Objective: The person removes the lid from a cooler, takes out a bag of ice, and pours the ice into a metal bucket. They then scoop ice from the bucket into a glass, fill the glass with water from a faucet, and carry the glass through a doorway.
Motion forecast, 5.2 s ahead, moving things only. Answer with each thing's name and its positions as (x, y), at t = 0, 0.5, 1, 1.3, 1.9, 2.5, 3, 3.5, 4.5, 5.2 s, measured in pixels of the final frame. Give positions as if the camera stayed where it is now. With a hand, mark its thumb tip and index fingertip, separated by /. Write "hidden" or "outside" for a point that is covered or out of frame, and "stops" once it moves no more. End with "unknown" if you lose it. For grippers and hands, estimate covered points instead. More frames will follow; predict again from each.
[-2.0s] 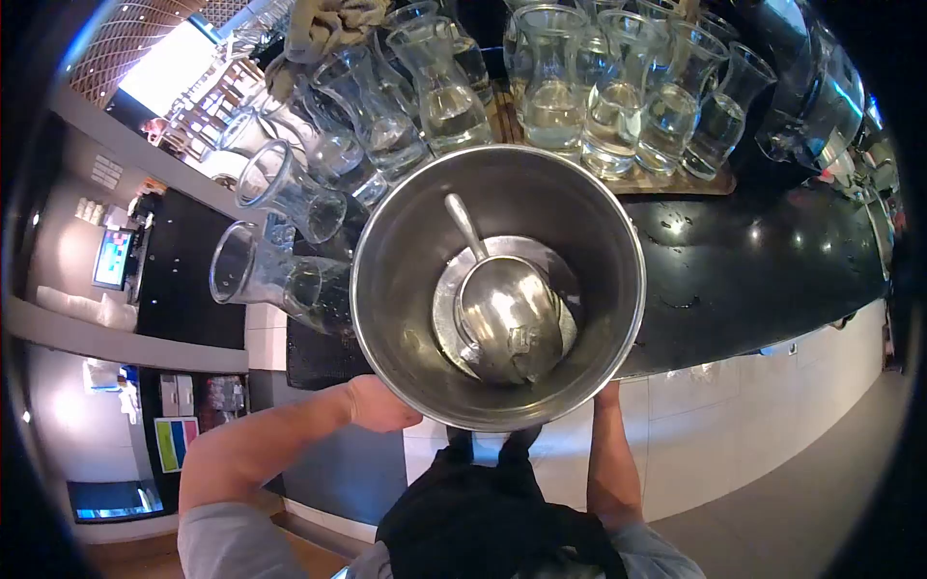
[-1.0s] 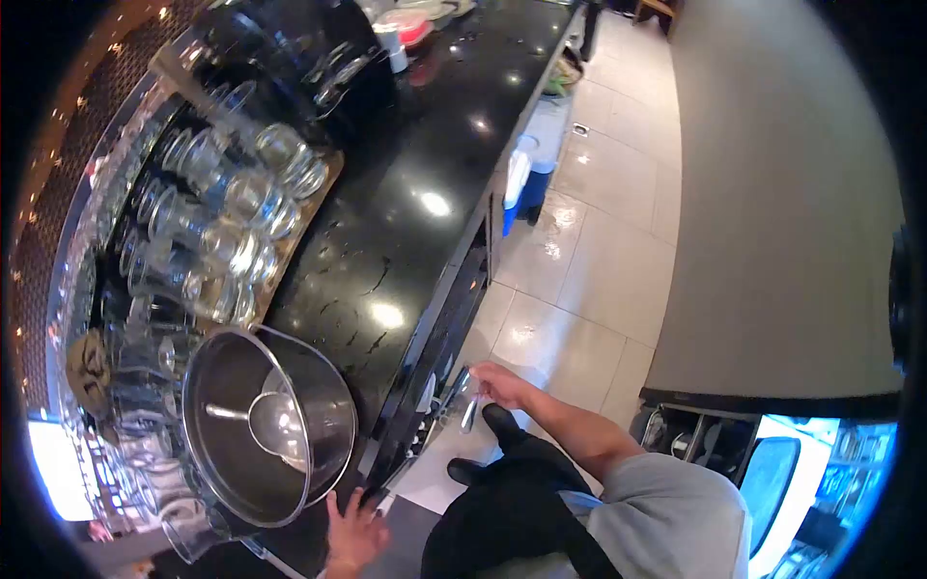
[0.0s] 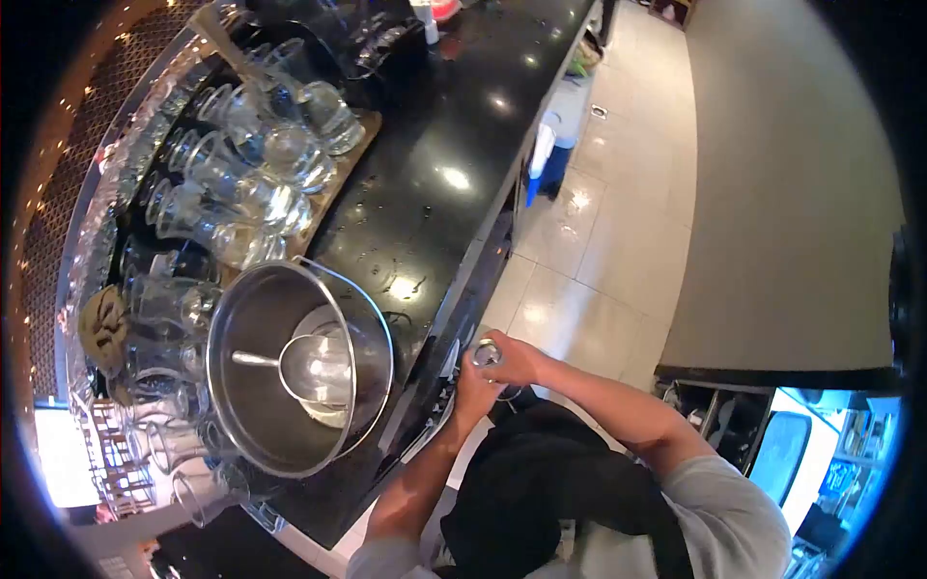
metal bucket: (298, 368) (298, 368) (298, 368) (298, 368) (298, 368) (298, 368) (293, 378) (335, 312) (482, 52) (486, 46)
metal ice scoop: (313, 368) (313, 368) (313, 368) (313, 368) (313, 368) (313, 386) (281, 385) (681, 222) (590, 59) (544, 14)
small clear glass: (485, 356) (464, 342) hidden hidden hidden hidden hidden hidden hidden hidden
left hand: (510, 379)/(483, 348) (477, 348)/(448, 334) (446, 322)/(437, 319) (439, 327)/(428, 328) (462, 460)/(461, 443) (355, 491)/(324, 475) (349, 473)/(314, 479) (367, 376)/(351, 396) (529, 61)/(526, 52) (616, 28)/(604, 19)
right hand: (483, 377)/(487, 347) (475, 367)/(481, 333) (573, 400)/(579, 384) (587, 395)/(593, 378) (551, 373)/(553, 364) (292, 374)/(289, 369) (262, 334)/(256, 313) (696, 257)/(688, 269) (620, 70)/(623, 85) (564, 8)/(563, 13)

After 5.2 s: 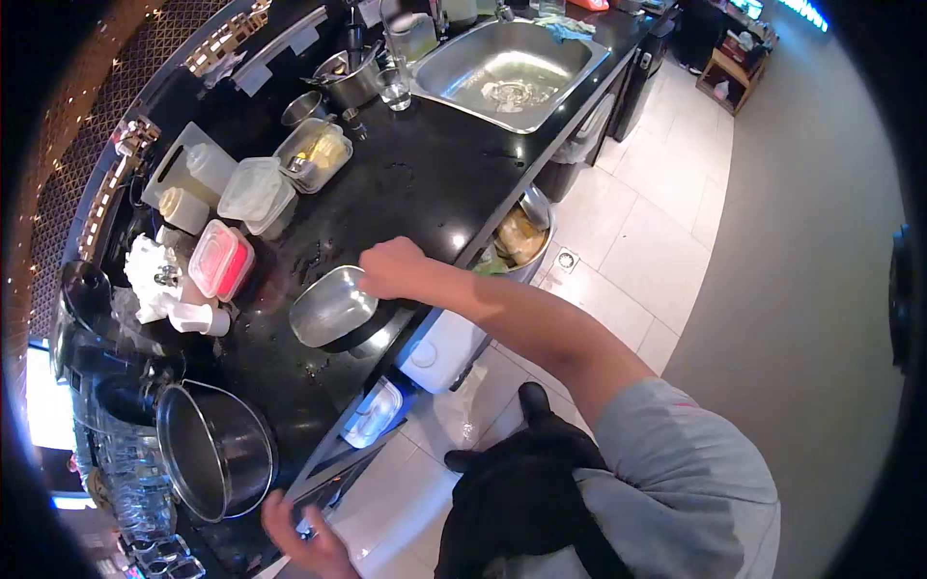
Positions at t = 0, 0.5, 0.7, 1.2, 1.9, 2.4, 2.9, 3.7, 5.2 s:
metal ice scoop: (335, 305) (329, 285) stops
white cooler lid: (443, 347) (443, 347) (443, 347) (454, 334) (454, 334) (459, 338) (493, 389) (634, 336) (486, 159)
left hand: (311, 510)/(289, 501) (436, 402)/(435, 403) (436, 396)/(433, 397) (432, 376)/(432, 382) (413, 371)/(422, 379) (412, 371)/(416, 371) (458, 443)/(461, 453) (580, 380)/(548, 376) (498, 297)/(479, 287)
right hand: (373, 284)/(383, 281) (392, 238)/(392, 229) (517, 276)/(513, 271) (494, 300)/(491, 312) (491, 293)/(486, 299) (498, 306)/(500, 307) (575, 403)/(577, 401) (682, 434)/(670, 426) (594, 216)/(591, 219)

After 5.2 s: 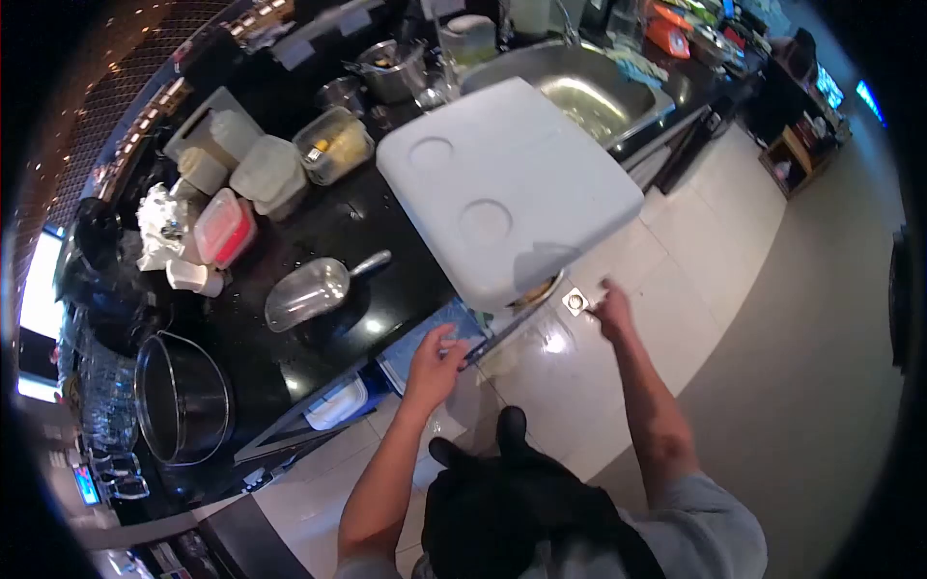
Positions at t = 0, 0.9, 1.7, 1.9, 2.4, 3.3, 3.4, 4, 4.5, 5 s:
steel bowl: hidden hidden (486, 378) (432, 336) (447, 336) (434, 354) (432, 355) (449, 338) (460, 351) (429, 410)
clear plastic ice bag: (420, 345) (420, 345) (428, 351) (410, 365) (411, 366) (404, 373) (404, 373) (414, 364) stops
left hand: (466, 347)/(453, 329) (467, 371)/(457, 356) (403, 374)/(403, 371) (392, 384)/(389, 380) (394, 394)/(393, 391) (398, 392)/(394, 391) (396, 393)/(394, 390) (397, 410)/(386, 402) (411, 458)/(399, 444) (384, 473)/(362, 451)
right hand: (602, 282)/(600, 281) (574, 240)/(583, 231) (517, 383)/(512, 368) (452, 343)/(437, 328) (437, 305)/(438, 292) (432, 340)/(434, 330) (431, 342)/(432, 330) (470, 329)/(468, 329) (489, 361)/(487, 362) (476, 417)/(468, 407)

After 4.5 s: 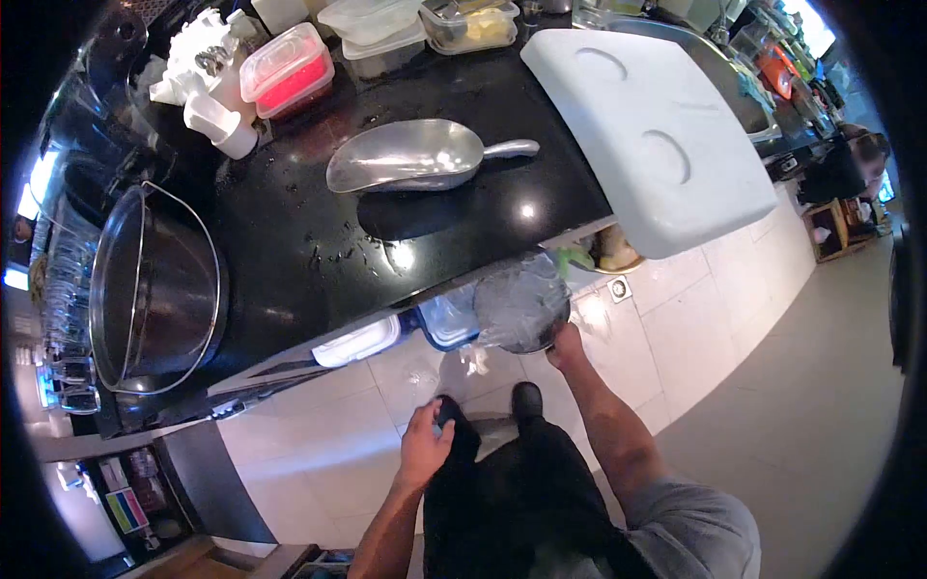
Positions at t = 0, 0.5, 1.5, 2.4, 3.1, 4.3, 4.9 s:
metal bucket: (156, 289) (156, 289) (140, 304) (244, 25) outside outside hidden
steel bowl: (520, 305) (528, 366) (108, 245) (677, 107) (751, 146) (730, 140) (724, 123)
left hand: (454, 426)/(442, 406) (446, 451)/(421, 415) (114, 398)/(93, 387) unknown
right hand: (546, 326)/(543, 326) (581, 389)/(566, 374) (130, 236)/(135, 215) (732, 143)/(724, 138) (774, 170)/(768, 168) (756, 186)/(752, 186) (770, 150)/(751, 140)

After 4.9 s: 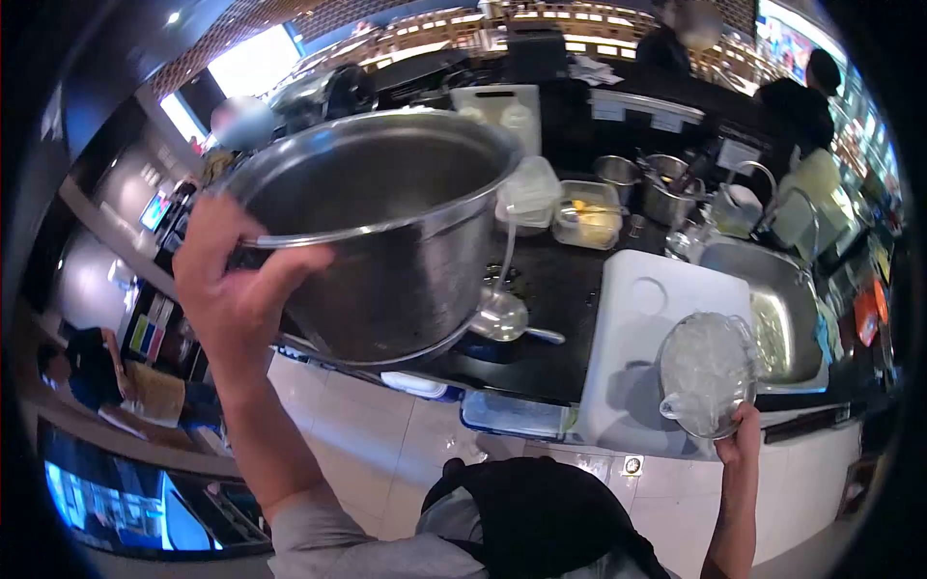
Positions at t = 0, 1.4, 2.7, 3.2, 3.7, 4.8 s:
metal bucket: (374, 239) (344, 277) stops
steel bowl: (708, 375) (313, 252) (519, 382) (520, 386) (539, 381) (526, 410)
clear plastic ice bag: (514, 415) (514, 415) (489, 393) (480, 398) (480, 394) (480, 402)
left hand: (338, 257)/(262, 251) (321, 279)/(276, 245) (477, 410)/(475, 414) (473, 419)/(472, 423) (476, 417)/(475, 420) (480, 428)/(482, 427)
right hand: (736, 409)/(726, 396) (334, 259)/(323, 231) (516, 375)/(521, 364) (514, 396)/(519, 387) (531, 385)/(538, 384) (533, 411)/(538, 403)

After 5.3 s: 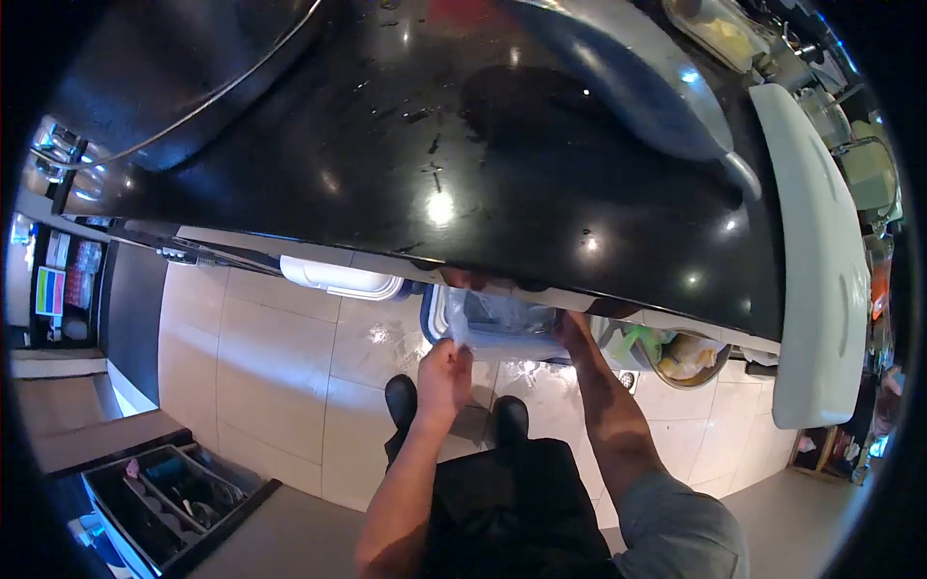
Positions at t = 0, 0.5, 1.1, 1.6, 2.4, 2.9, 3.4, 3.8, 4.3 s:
steel bowl: (521, 316) (522, 313) (527, 323) (490, 432) hidden hidden (497, 504) (560, 321) (538, 309)
clear plastic ice bag: (485, 316) (496, 327) (496, 327) (496, 327) (496, 327) (496, 327) (496, 327) (466, 317) (478, 316)
left hand: (467, 354)/(463, 360) (483, 340)/(469, 314) (517, 373)/(498, 326) (332, 545)/(268, 470) unknown
right hand: (548, 320)/(552, 302) (572, 292)/(569, 284) (569, 334)/(566, 319) (577, 454)/(554, 424) unknown

